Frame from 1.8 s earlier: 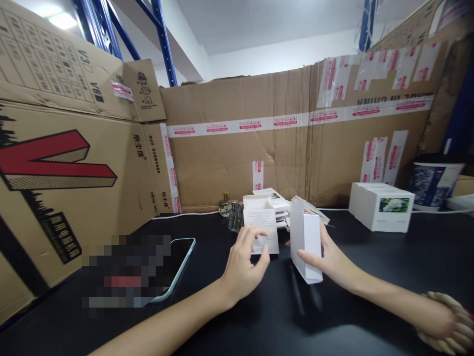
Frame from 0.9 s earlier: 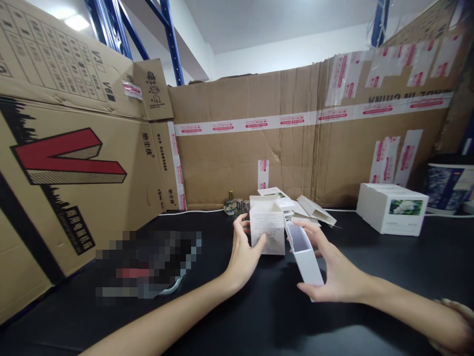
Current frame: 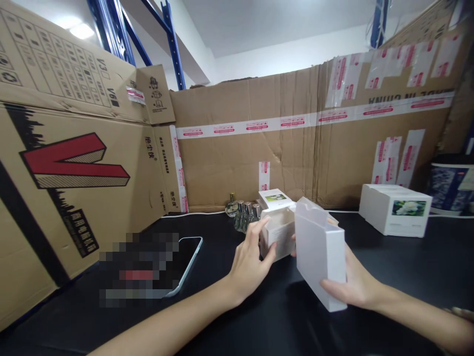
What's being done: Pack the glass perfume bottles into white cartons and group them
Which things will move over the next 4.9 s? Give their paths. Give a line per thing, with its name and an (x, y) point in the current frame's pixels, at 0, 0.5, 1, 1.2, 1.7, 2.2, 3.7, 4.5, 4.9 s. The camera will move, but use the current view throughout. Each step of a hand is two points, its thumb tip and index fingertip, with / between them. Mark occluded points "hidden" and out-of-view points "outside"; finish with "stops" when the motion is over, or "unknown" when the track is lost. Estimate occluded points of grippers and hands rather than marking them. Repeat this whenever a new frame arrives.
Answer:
white printed perfume carton: (279, 234) (287, 246) (286, 249) (287, 251) (282, 246) (283, 245) (280, 252) (285, 253) (284, 249)
white cardboard inner liner: (320, 255) (331, 249) (344, 242) (342, 238) (335, 236) (336, 237) (321, 233) (322, 235) (322, 230)
left hand: (272, 245)/(267, 219) (278, 262)/(295, 243) (279, 268)/(294, 244) (282, 267)/(297, 247) (281, 258)/(287, 233) (280, 256)/(285, 235) (287, 269)/(288, 257) (284, 263)/(291, 247) (288, 264)/(292, 246)

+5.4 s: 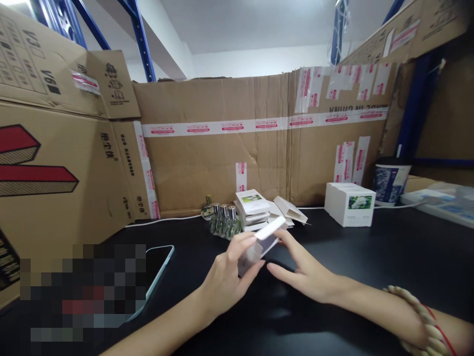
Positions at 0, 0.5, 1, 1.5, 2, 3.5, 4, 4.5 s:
white printed perfume carton: (257, 248) (262, 252) (262, 252) (265, 250) (287, 230) (300, 233) stops
white cardboard inner liner: (265, 246) (257, 225) (257, 226) (264, 227) (288, 201) hidden hidden hidden
left hand: (256, 264)/(253, 239) (248, 249)/(255, 236) (249, 249)/(259, 237) (250, 250)/(259, 227) (241, 247)/(243, 222) (224, 241)/(217, 226) (217, 232)/(213, 217) (223, 230)/(224, 219)
right hand: (271, 264)/(264, 233) (275, 249)/(269, 232) (275, 249)/(268, 233) (266, 264)/(261, 242) (289, 232)/(282, 226) (294, 221)/(282, 236) stops

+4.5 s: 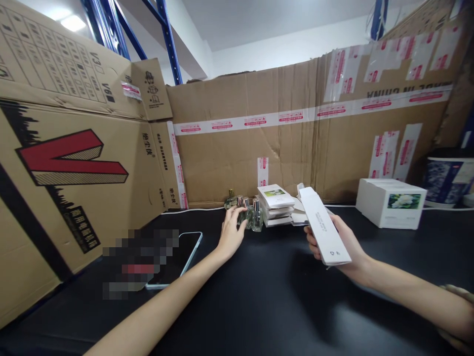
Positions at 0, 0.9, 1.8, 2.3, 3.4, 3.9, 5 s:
white printed perfume carton: (323, 227) (308, 237) (311, 238) (287, 234) (289, 235) (289, 235) (292, 230)
glass perfume bottle with silver cap: (241, 215) (234, 213) (239, 213) (244, 213) (230, 216) (227, 215) (222, 214)
left hand: (245, 222)/(246, 211) (237, 221)/(231, 205) (240, 221)/(240, 207) (239, 223)/(238, 209) (240, 221)/(227, 213) (232, 225)/(223, 203) (228, 212)/(221, 206)
right hand: (319, 216)/(308, 231) (309, 217)/(299, 229) (309, 215)/(300, 228) (292, 250)/(286, 227) (293, 255)/(285, 234) (293, 254)/(286, 233) (294, 249)/(290, 231)

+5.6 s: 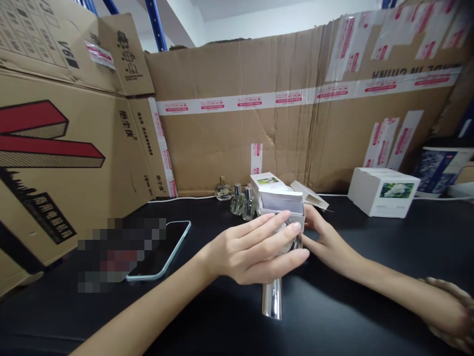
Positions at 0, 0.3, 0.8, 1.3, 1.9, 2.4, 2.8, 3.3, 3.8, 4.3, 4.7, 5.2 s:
white printed perfume carton: (284, 216) (289, 229) (283, 237) (280, 239) (282, 238) (281, 239) (281, 239) (278, 233) (291, 240) (290, 243) (290, 241) (288, 237)
white cardboard inner liner: (282, 202) (293, 219) (286, 206) (286, 206) (286, 209) (284, 208) (284, 207) (282, 204) (293, 217) (293, 222) (286, 218) (287, 212)
glass perfume bottle with silver cap: (276, 272) (260, 244) (272, 224) (272, 220) (274, 221) (272, 220) (272, 219) (269, 209) hidden hidden hidden hidden
left hand: (286, 259)/(300, 253) (267, 232)/(277, 217) (281, 234)/(272, 213) (281, 226)/(271, 209) (271, 221)/(266, 222) (274, 224)/(264, 221) (272, 222)/(269, 221) (267, 221)/(263, 201) (283, 244)/(288, 218) (288, 250)/(283, 217) (281, 239)/(276, 210) (265, 229)/(269, 205)
right hand: (291, 229)/(285, 211) (286, 245)/(279, 222) (285, 249)/(276, 224) (284, 247)/(275, 220) (283, 247)/(274, 223) (283, 247)/(275, 223) (283, 247)/(274, 221) (288, 232)/(290, 203) (298, 233)/(301, 201) (296, 244)/(285, 227) (297, 235)/(291, 216) (310, 216)/(302, 207)

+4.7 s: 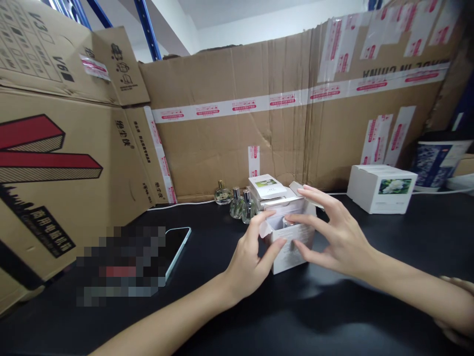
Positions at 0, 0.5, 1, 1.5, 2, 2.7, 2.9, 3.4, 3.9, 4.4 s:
left hand: (281, 242)/(275, 213) (265, 232)/(267, 209) (265, 230)/(272, 213) (263, 228)/(273, 217) (267, 231)/(279, 222) (266, 231)/(283, 219) (268, 232)/(283, 219) (272, 239)/(286, 220) (265, 231)/(282, 222) (263, 227)/(277, 220)
right hand: (297, 238)/(290, 219) (309, 217)/(300, 209) (314, 216)/(300, 211) (310, 214)/(305, 207) (311, 218)/(301, 209) (307, 215)/(297, 202) (305, 214)/(295, 202) (302, 218)/(283, 213) (305, 224)/(302, 199) (304, 225)/(294, 221)

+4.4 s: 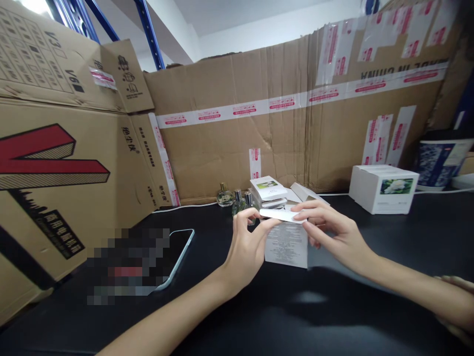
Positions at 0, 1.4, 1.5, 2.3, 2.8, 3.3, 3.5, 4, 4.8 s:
white printed perfume carton: (287, 241) (287, 242) (287, 242) (287, 242) (287, 243) (285, 240) (286, 240) (295, 243) (317, 265)
left hand: (264, 228)/(278, 220) (278, 233)/(278, 230) (278, 234)/(279, 230) (272, 229)/(276, 227) (273, 230)/(276, 226) (273, 231)/(273, 219) (275, 233)/(253, 221) (282, 242)/(277, 243) (267, 241)/(267, 241)
right hand: (304, 225)/(294, 222) (307, 226)/(296, 221) (307, 225)/(296, 222) (305, 226)/(295, 223) (301, 230)/(292, 225) (295, 237)/(285, 208) (298, 241)/(294, 196) (296, 260)/(286, 210) (316, 282)/(288, 231)

